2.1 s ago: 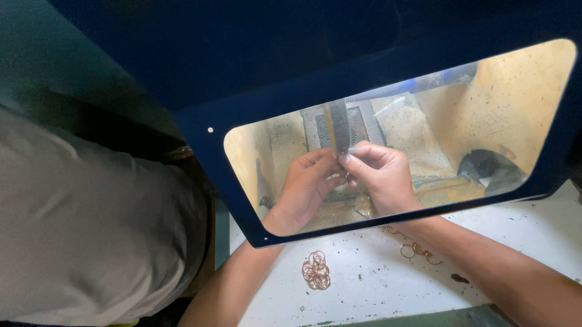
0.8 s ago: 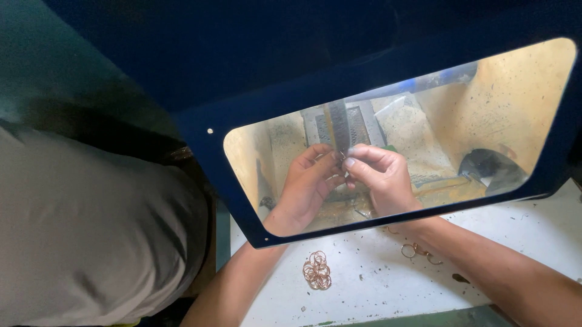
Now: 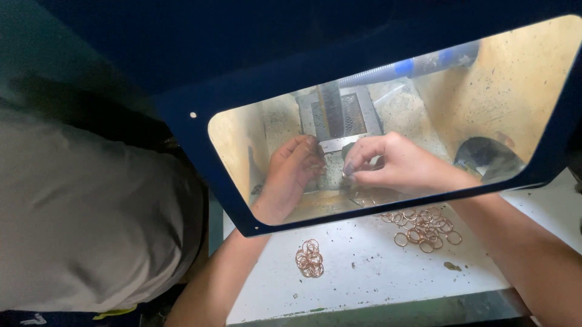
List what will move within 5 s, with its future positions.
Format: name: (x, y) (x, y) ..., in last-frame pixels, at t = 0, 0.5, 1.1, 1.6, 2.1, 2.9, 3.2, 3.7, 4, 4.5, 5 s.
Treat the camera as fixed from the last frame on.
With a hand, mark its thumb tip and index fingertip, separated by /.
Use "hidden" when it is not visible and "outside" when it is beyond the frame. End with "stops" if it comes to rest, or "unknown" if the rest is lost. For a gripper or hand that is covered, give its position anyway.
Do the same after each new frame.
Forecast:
small bunch of copper rings: hidden hidden (306, 253) (309, 248) (320, 179) (336, 142) (338, 139) (334, 139) (331, 146) (335, 139) (336, 140)
left hand: (314, 143)/(318, 145) (306, 143)/(315, 147) (304, 141)/(311, 149) (306, 140)/(314, 146) (315, 141)/(324, 148) (333, 136)/(337, 135) (330, 135)/(333, 130) (328, 137)/(330, 132) (333, 152)/(328, 143) (332, 138)/(331, 136) (330, 138)/(330, 135)
right hand: (351, 177)/(348, 176) (347, 196)/(339, 197) (318, 256)/(312, 249) (317, 246)/(320, 242) (322, 181)/(324, 187) (340, 140)/(333, 144) (342, 139)/(333, 146) (338, 141)/(331, 152) (336, 151)/(326, 157) (336, 141)/(331, 151) (336, 140)/(337, 158)

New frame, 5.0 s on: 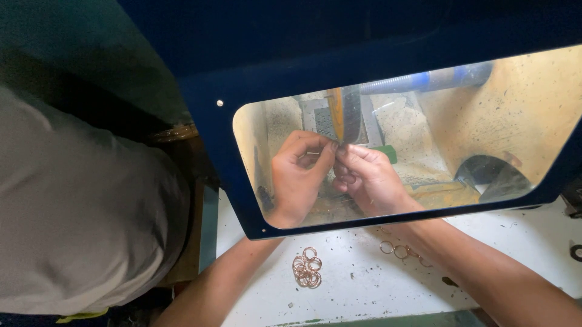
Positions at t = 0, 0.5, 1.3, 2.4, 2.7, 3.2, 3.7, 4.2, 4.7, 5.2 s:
small bunch of copper rings: (337, 148) (336, 161) (334, 156) (342, 152) (338, 146) (341, 160) (340, 152) (340, 161) (335, 156) (338, 163)
left hand: (333, 145)/(333, 143) (337, 165)/(332, 159) (334, 162)/(320, 145) (344, 160)/(336, 143) (344, 153)/(330, 136) (338, 159)/(337, 153) (341, 149)/(335, 135) (341, 164)/(336, 161) (337, 151)/(327, 139) (339, 170)/(333, 156)
right hand: (337, 148)/(337, 166) (335, 165)/(326, 172) (343, 159)/(342, 154) (350, 155)/(346, 152) (344, 151)/(342, 148) (348, 159)/(341, 155) (343, 155)/(340, 150) (344, 166)/(339, 159) (335, 156)/(333, 153) (341, 168)/(335, 160)

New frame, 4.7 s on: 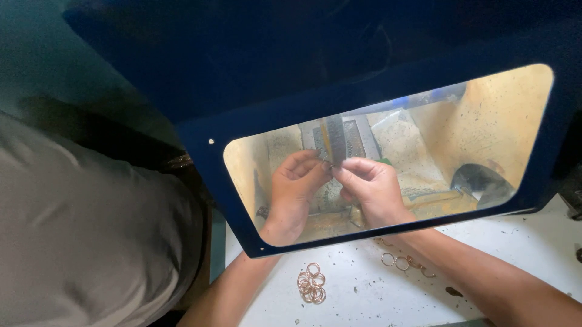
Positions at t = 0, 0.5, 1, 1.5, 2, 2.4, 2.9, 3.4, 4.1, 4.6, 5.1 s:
left hand: (331, 164)/(321, 153) (333, 182)/(326, 169) (329, 165)/(321, 156) (330, 179)/(322, 165) (331, 168)/(325, 161) (333, 180)/(327, 166) (334, 180)/(328, 171) (331, 161)/(332, 158) (333, 174)/(329, 163) (332, 164)/(329, 159) (333, 173)/(330, 167)
right hand: (330, 169)/(329, 166) (335, 180)/(330, 173) (335, 168)/(330, 165) (330, 179)/(326, 173) (335, 167)/(329, 165) (332, 180)/(330, 174) (336, 176)/(333, 172) (342, 165)/(332, 162) (334, 179)/(327, 170) (339, 166)/(330, 160) (338, 178)/(330, 164)

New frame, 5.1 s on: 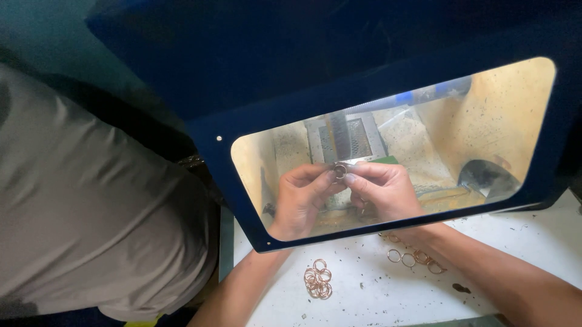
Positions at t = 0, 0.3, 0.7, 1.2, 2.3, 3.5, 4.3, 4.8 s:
left hand: (338, 172)/(335, 167) (342, 168)/(337, 164) (343, 171)/(337, 163) (344, 164)/(339, 164) (339, 162)/(334, 155) (336, 156)/(332, 156) (336, 158)/(329, 155) (341, 181)/(333, 167)
right hand: (343, 177)/(336, 164) (347, 165)/(339, 163) (342, 174)/(337, 170) (346, 162)/(341, 165) (338, 167)/(335, 160) (336, 162)/(337, 160) (337, 161)/(337, 163) (336, 180)/(338, 176)

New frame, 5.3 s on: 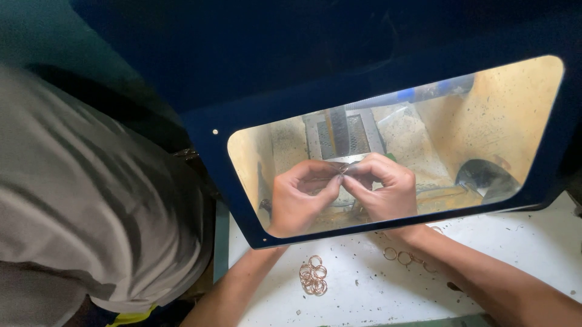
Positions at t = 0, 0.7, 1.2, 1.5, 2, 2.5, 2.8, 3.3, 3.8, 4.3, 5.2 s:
small bunch of copper rings: (343, 172) (342, 161) (341, 165) (338, 164) (337, 165) (338, 165) (342, 164) (342, 163) (340, 161) (343, 162) (335, 159)
left hand: (342, 179)/(336, 165) (341, 163)/(338, 157) (340, 155)/(338, 152) (336, 155)/(334, 151) (340, 166)/(335, 160) (337, 163)/(319, 163) (341, 161)/(319, 163) (341, 157)/(326, 160) (339, 163)/(323, 155) stops
right hand: (338, 173)/(344, 171) (348, 164)/(345, 162) (345, 160)/(344, 161) (338, 158)/(341, 164) (341, 163)/(343, 163) (341, 167)/(347, 165) (345, 162)/(347, 165) (342, 162)/(348, 169) (345, 162)/(346, 167) (345, 159)/(346, 160) (346, 161)/(347, 159)

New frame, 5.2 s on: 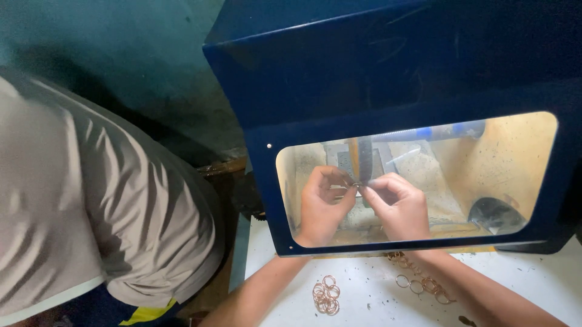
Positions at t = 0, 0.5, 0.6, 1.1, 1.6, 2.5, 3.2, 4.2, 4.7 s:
small bunch of copper rings: (354, 185) (358, 186) (358, 186) (354, 183) (359, 185) (361, 188) (363, 189) (359, 191) (366, 186)
left hand: (358, 189)/(344, 177) (355, 184)/(341, 175) (357, 183)/(341, 175) (353, 183)/(338, 174) (367, 180)/(353, 175) (361, 188)/(361, 185) (365, 184)/(372, 190) (361, 193)/(347, 189) (367, 183)/(350, 180)

